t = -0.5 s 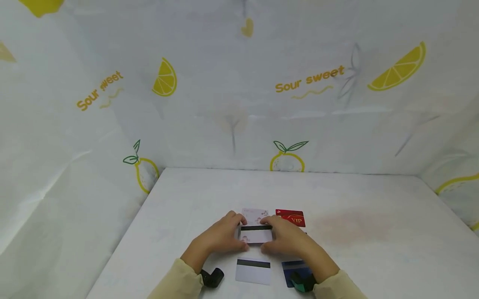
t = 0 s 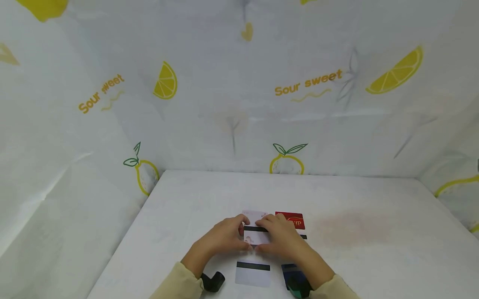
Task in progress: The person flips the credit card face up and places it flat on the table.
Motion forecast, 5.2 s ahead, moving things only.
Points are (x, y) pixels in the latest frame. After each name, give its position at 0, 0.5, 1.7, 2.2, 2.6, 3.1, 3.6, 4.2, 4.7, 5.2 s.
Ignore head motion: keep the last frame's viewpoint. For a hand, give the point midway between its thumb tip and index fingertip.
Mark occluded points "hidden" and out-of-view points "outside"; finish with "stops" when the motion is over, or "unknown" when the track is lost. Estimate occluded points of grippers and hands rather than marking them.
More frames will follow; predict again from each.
right hand: (261, 238) (257, 240) (257, 233) (257, 231) (258, 229) (260, 228) (263, 232) (264, 239) (265, 243) (267, 247)

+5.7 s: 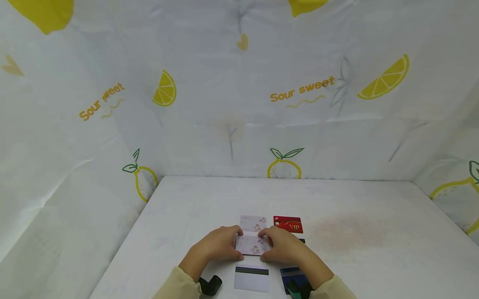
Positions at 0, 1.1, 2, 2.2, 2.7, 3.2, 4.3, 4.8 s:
left hand: (248, 249) (248, 248) (248, 247) (248, 247) (248, 248) (248, 245) (249, 274) (247, 279)
right hand: (264, 251) (264, 251) (264, 250) (264, 250) (260, 259) (264, 283) stops

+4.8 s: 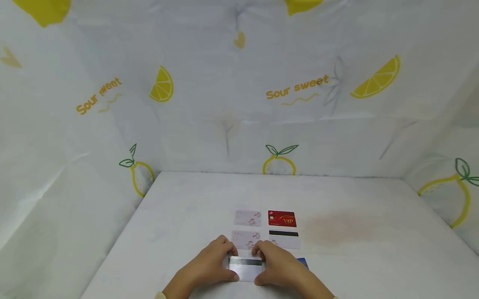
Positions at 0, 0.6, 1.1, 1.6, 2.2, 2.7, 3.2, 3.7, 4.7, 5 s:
silver VIP card: (245, 269) (244, 265) (245, 263) (246, 257) (247, 253) (245, 253) (247, 255) (246, 252) stops
left hand: (243, 271) (243, 268) (242, 267) (243, 261) (246, 253) (244, 253) (247, 255) (247, 254) (248, 259) (248, 258)
right hand: (258, 272) (254, 271) (255, 267) (257, 263) (258, 258) (254, 259) (245, 257) (245, 251) (248, 249) (249, 248)

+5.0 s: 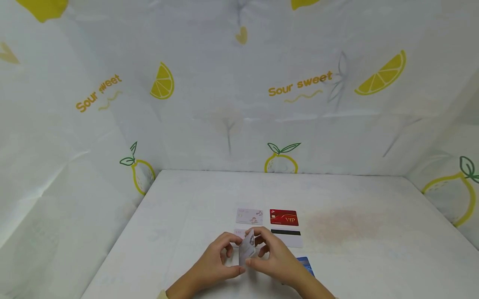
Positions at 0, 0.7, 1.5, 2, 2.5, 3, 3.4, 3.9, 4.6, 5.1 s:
silver VIP card: (247, 248) (247, 246) (250, 256) (250, 261) (248, 264) (248, 264) (248, 264) (254, 266) stops
left hand: (250, 258) (246, 254) (249, 258) (249, 265) (249, 267) (249, 267) (250, 267) (255, 257) (275, 239) (285, 237)
right hand: (251, 247) (257, 243) (263, 260) (263, 267) (261, 269) (261, 270) (261, 270) (268, 259) (302, 239) (301, 240)

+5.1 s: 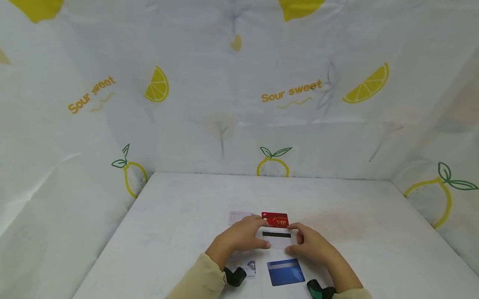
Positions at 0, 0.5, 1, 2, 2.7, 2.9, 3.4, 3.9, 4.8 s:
right hand: (292, 241) (291, 242) (292, 244) (291, 241) (292, 246) (291, 245) (291, 240) (291, 232) (281, 236)

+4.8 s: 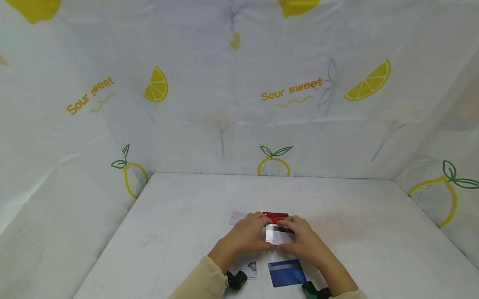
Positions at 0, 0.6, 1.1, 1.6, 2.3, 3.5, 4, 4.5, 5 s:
right hand: (282, 237) (280, 237) (281, 236) (279, 235) (280, 232) (284, 224) (288, 227) (289, 234) (290, 236)

